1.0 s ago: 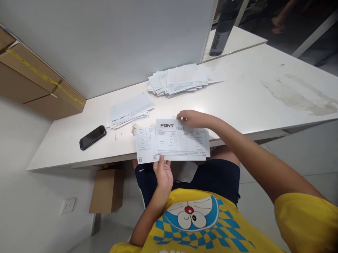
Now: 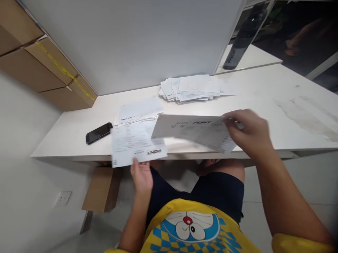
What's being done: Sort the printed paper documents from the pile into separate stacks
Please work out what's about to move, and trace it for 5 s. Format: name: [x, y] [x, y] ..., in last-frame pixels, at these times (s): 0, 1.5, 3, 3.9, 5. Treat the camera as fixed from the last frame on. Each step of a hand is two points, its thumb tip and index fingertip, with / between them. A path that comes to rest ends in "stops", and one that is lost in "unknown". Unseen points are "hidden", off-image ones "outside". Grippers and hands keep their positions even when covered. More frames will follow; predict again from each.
printed PONY results sheets: [194, 132] [226, 144] [170, 155] [167, 145] [195, 84]
PONY form with table and red stamp: [137, 143] [111, 119] [111, 119] [111, 119] [106, 124]
left hand: [129, 154]/[132, 147] [177, 159]/[172, 157] [151, 159]/[148, 157] [155, 148]/[148, 134] [120, 135]/[121, 137]
right hand: [227, 125]/[218, 122] [200, 126]/[190, 122] [192, 145]/[190, 141] [183, 139]/[180, 135] [156, 111]/[154, 102]

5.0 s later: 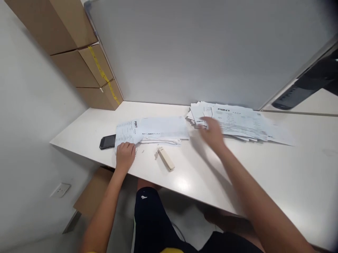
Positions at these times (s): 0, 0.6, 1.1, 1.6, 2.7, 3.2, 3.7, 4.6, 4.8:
PONY form with table and red stamp: [127, 135] [120, 156] [104, 176] [180, 199] [197, 228] hidden hidden [225, 203] [237, 214]
mostly blank PONY sheet: [163, 127] [167, 130] [178, 123] [224, 159] [241, 196] [230, 186] hidden hidden hidden
left hand: [136, 149]/[136, 150] [136, 168]/[139, 158] [108, 191]/[108, 176] [182, 216]/[197, 212] [177, 246]/[178, 238] unknown
right hand: [182, 134]/[182, 124] [180, 141]/[175, 137] [203, 130]/[197, 130] [261, 157]/[247, 154] [264, 189]/[258, 193] [254, 177]/[253, 182] [260, 164]/[246, 159] [242, 177]/[231, 165] [244, 179]/[230, 170]

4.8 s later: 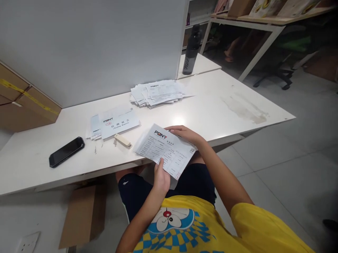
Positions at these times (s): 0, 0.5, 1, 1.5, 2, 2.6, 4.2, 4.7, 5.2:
PONY form with table and red stamp: [166, 151] [166, 150] [171, 138] [162, 128] [160, 145] [157, 149] [160, 149] [160, 145] [163, 143]
cream stapler: [123, 141] [123, 141] [123, 141] [123, 141] [123, 140] hidden hidden hidden [134, 142]
left hand: [162, 157]/[162, 152] [163, 157]/[165, 151] [150, 155]/[146, 149] [147, 138]/[144, 133] [130, 144]/[127, 138] [132, 142]/[125, 130] [134, 146]/[132, 134] [140, 148]/[138, 135] [139, 149]/[132, 133]
right hand: [171, 130]/[165, 129] [190, 142]/[187, 138] [188, 129]/[186, 127] [183, 127]/[181, 126] [177, 139]/[175, 138] [172, 139]/[172, 138] [171, 139]/[171, 139] [171, 139]/[171, 138] [182, 142]/[182, 141]

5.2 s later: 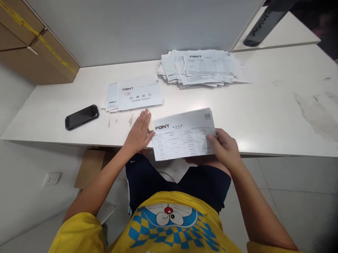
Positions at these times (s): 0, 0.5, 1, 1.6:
PONY form with table and red stamp: [183, 134] [204, 81] [205, 76] [204, 71]
cream stapler: [151, 125] [144, 131] [149, 122] [147, 122]
right hand: [210, 142]/[209, 139] [226, 81]/[226, 77] [218, 90]/[210, 93] [206, 93]/[200, 91]

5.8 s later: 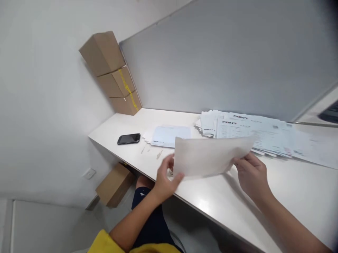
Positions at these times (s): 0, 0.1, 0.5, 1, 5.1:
PONY testing report cover sheet: [212, 156] [206, 162] [192, 177] [188, 210] [248, 129]
pale blue PONY sheets: [172, 135] [172, 135] [172, 135] [172, 135] [164, 125]
left hand: [181, 169]/[174, 155] [181, 177]/[176, 165] [168, 183]/[168, 176] unknown
right hand: [234, 159]/[232, 154] [229, 160]/[228, 155] [217, 171]/[218, 168] [205, 181]/[203, 177] [272, 148]/[266, 140]

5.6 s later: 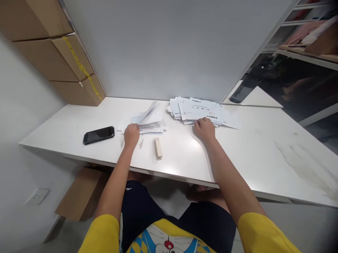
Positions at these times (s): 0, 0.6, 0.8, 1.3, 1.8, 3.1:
pale blue PONY sheets: [147, 117] [165, 129] [193, 169] [243, 155] [221, 159] [183, 177]
left hand: [138, 126]/[138, 127] [148, 145]/[152, 139] [165, 169]/[173, 163] [198, 187]/[180, 141] [197, 161]/[187, 135] [150, 172]/[145, 161]
right hand: [194, 122]/[193, 123] [202, 138]/[184, 137] [219, 169]/[204, 164] [247, 168]/[248, 164] [239, 168]/[239, 160] [201, 172]/[196, 170]

